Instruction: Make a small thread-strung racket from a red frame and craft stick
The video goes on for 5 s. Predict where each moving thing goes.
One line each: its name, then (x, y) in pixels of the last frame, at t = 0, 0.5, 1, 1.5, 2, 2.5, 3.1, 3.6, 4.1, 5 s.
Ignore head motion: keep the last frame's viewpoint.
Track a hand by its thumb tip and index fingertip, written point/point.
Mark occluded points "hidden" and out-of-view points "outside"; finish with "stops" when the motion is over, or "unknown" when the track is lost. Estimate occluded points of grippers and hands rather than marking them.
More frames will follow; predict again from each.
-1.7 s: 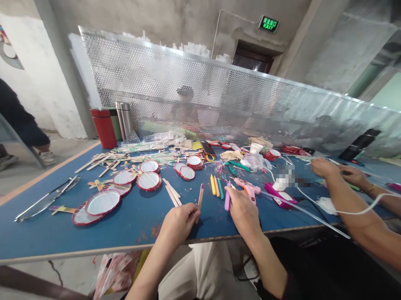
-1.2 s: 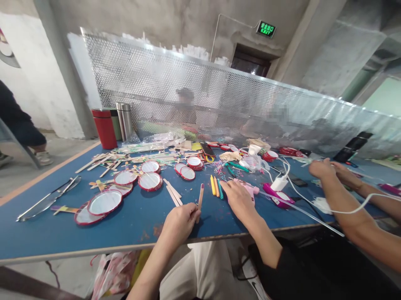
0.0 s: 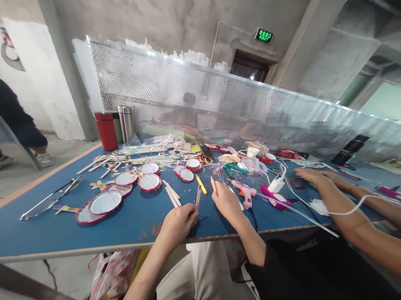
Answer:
orange marker: (214, 187) (209, 203) (222, 206) (226, 212) (229, 206) (221, 214) (220, 212) (213, 193) stops
teal marker: (219, 190) (219, 190) (219, 190) (219, 190) (219, 190) (219, 190) (219, 190) (215, 185) (219, 190) (229, 204)
right hand: (217, 192)/(214, 186) (215, 203)/(206, 197) (212, 202)/(212, 203) (214, 208)/(212, 206) (220, 197)/(220, 195) (212, 211)/(209, 207) (211, 208)/(209, 204) (220, 192)/(215, 184) unknown

